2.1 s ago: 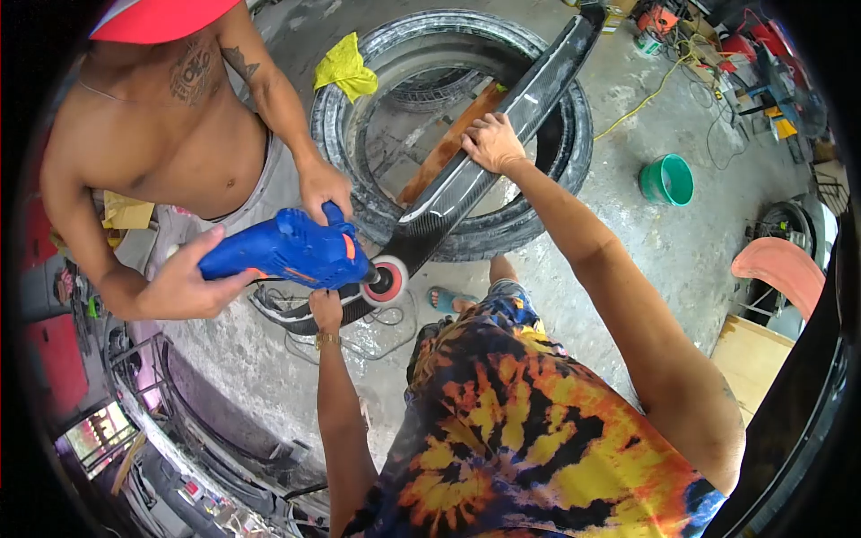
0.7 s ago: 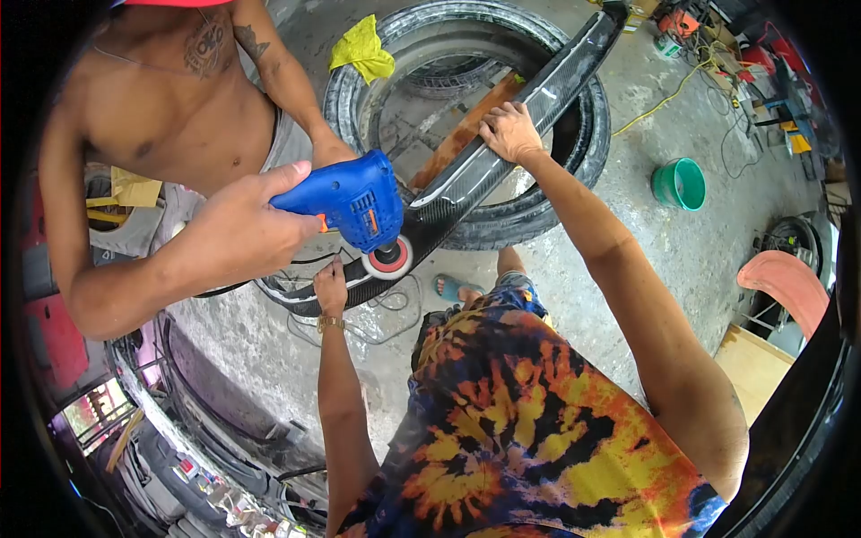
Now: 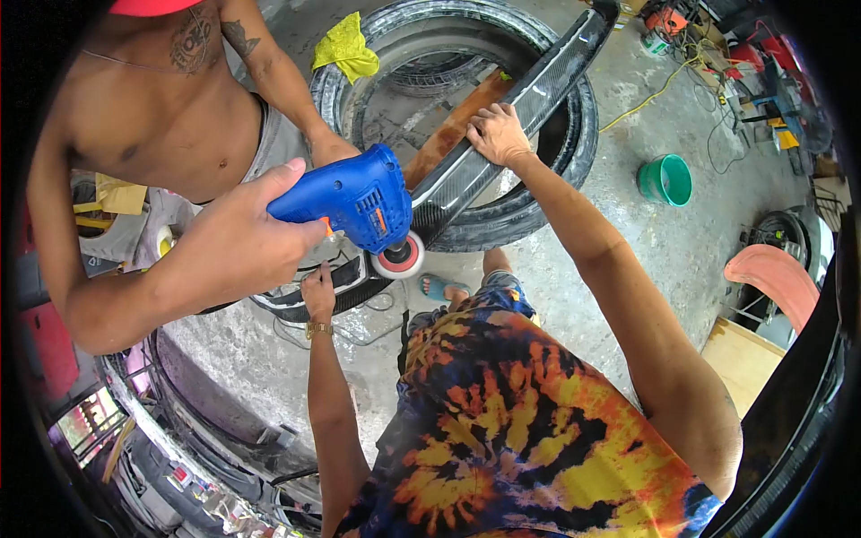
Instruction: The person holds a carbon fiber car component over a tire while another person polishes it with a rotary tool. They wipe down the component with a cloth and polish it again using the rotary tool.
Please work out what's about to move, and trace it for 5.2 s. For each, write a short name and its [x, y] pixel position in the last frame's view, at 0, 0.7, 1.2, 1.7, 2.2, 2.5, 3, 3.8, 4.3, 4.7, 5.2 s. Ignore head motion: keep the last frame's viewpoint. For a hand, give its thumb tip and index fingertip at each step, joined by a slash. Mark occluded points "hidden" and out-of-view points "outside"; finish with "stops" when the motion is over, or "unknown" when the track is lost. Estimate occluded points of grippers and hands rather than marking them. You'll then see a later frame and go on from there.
long black carbon fiber bumper lip: [430, 211] [443, 203] [442, 201] [433, 208] [432, 206] [428, 192] [415, 208] [419, 219] [424, 211] [424, 204] [428, 181]
left hand: [325, 259]/[328, 266] [321, 260]/[322, 270] [322, 260]/[325, 272] [323, 262]/[325, 268] [305, 257]/[306, 270] [281, 238]/[269, 225] [276, 243]/[269, 203] [320, 262]/[323, 272] stops
right hand: [469, 126]/[474, 124] [467, 123]/[471, 121] [467, 122]/[472, 120] [467, 122]/[471, 119] [468, 123]/[472, 121] [467, 123]/[470, 120] [467, 124]/[471, 122] [465, 123]/[469, 121] [465, 121]/[469, 116] [533, 207]/[531, 202] [532, 305]/[523, 311]

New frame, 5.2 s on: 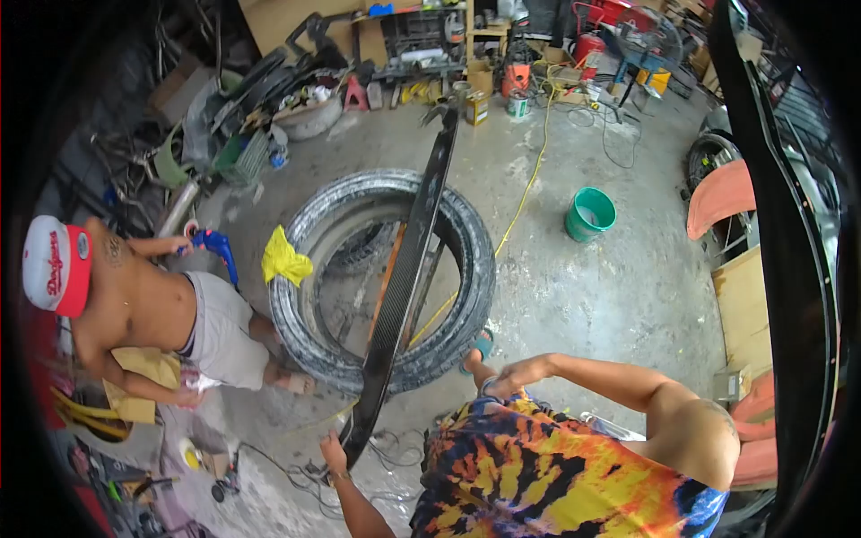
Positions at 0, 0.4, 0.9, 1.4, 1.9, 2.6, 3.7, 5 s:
long black carbon fiber bumper lip: [385, 339] [386, 350] [385, 359] [389, 361] [389, 363] [385, 362] [386, 386] [386, 389]
left hand: [332, 426]/[335, 433] [334, 435]/[332, 426] [332, 428]/[335, 435] [335, 430]/[338, 435] [332, 432]/[335, 439] [381, 428]/[345, 407] [384, 448]/[352, 429] [401, 428]/[361, 407]
right hand: [486, 387]/[490, 396] [433, 372]/[446, 375] [396, 290]/[394, 267] [386, 288]/[388, 279] [386, 285]/[389, 279] [384, 286]/[387, 278] [415, 297]/[412, 296] [412, 304]/[413, 299]

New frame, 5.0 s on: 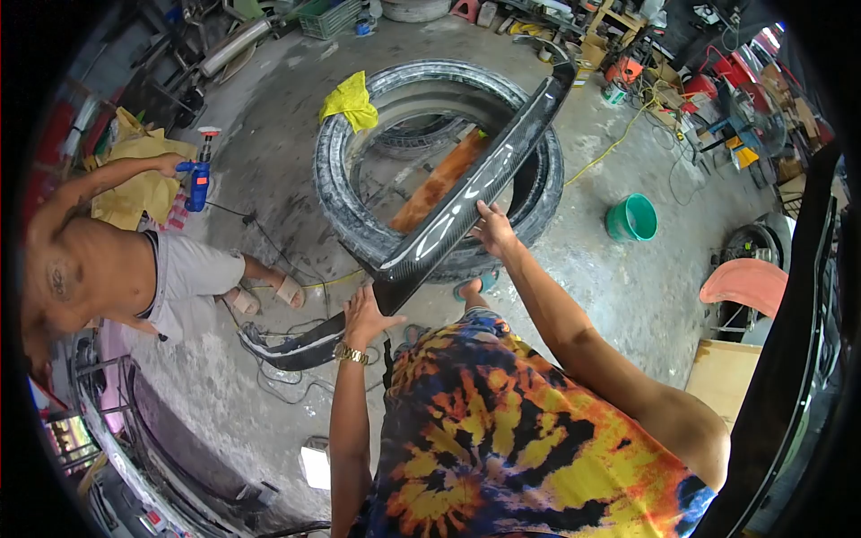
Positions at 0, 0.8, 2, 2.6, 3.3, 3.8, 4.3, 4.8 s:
long black carbon fiber bumper lip: [408, 270] [412, 266] [403, 273] [414, 268] [412, 269] [403, 277] [397, 274] [388, 261]
left hand: [403, 318]/[369, 280] [404, 320]/[371, 283] [400, 318]/[369, 288] [404, 315]/[373, 279] [379, 310]/[356, 284] [357, 338]/[346, 310] [352, 335]/[339, 307] [337, 320]/[328, 294]
right hand: [478, 197]/[476, 195] [512, 340]/[510, 349] [490, 218]/[489, 205] [480, 268]/[478, 259] [442, 250]/[446, 269] [442, 250]/[441, 271] [439, 246]/[435, 270] [428, 238]/[420, 266]

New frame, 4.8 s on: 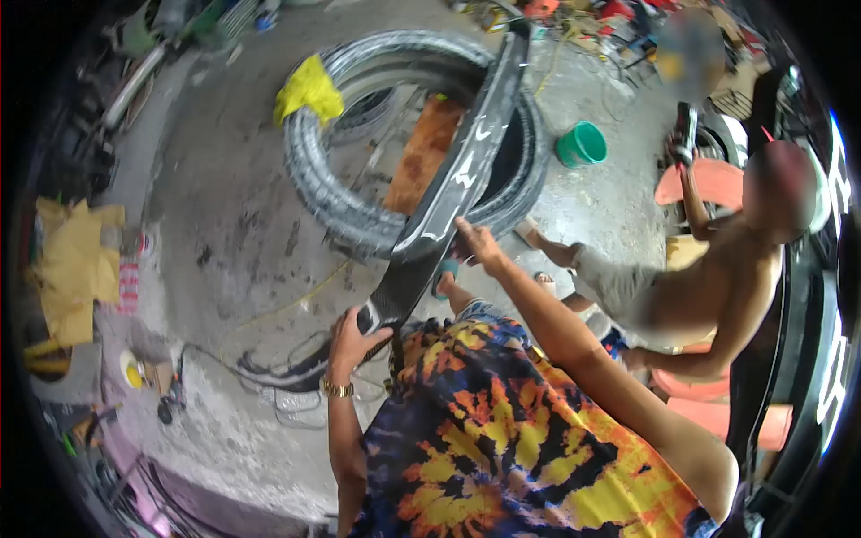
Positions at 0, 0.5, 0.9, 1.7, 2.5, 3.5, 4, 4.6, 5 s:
long black carbon fiber bumper lip: [422, 249] [428, 247] [425, 246] [420, 257] [416, 255] [404, 282] [413, 258] [406, 265] [402, 271]
left hand: [390, 330]/[364, 307] [424, 317]/[387, 275] [413, 310]/[382, 273] [412, 310]/[384, 269] [408, 311]/[379, 275] [405, 305]/[383, 284] [408, 300]/[383, 269] [404, 300]/[377, 263] [402, 300]/[375, 263]
right hand: [459, 213]/[454, 244] [463, 211]/[455, 244] [462, 221]/[457, 249] [539, 243]/[532, 248] [506, 251]/[491, 220] [496, 246]/[485, 216] [493, 242]/[487, 212] [490, 247]/[487, 216] [489, 247]/[487, 223]

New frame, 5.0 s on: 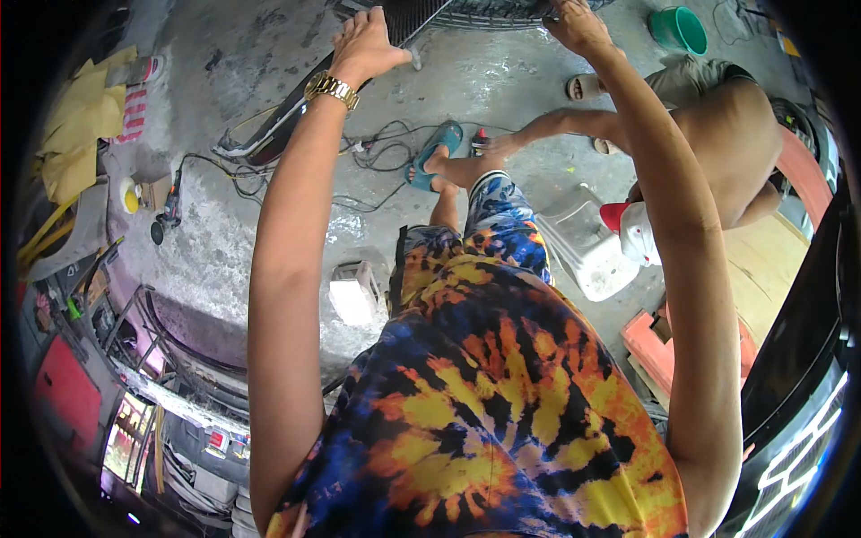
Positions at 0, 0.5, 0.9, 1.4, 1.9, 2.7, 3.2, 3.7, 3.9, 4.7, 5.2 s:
long black carbon fiber bumper lip: [410, 13] [419, 8] [421, 5] [426, 4] [433, 2] outside outside outside outside stops
left hand: [401, 50]/[374, 2] [408, 48]/outside [407, 46]/outside [410, 48]/[382, 4] [415, 53]/[388, 5] [403, 58]/[375, 11] [404, 56]/[378, 2] [402, 57]/[372, 4] [404, 57]/[374, 5] [410, 56]/[380, 7] [415, 60]/[381, 10]
right hand: [545, 21]/outside [549, 19]/outside [546, 17]/outside [557, 20]/outside [559, 16]/outside [547, 25]/outside [569, 45]/[570, 6] [628, 132]/[611, 132] [609, 23]/[609, 45] outside [540, 53]/[510, 52]

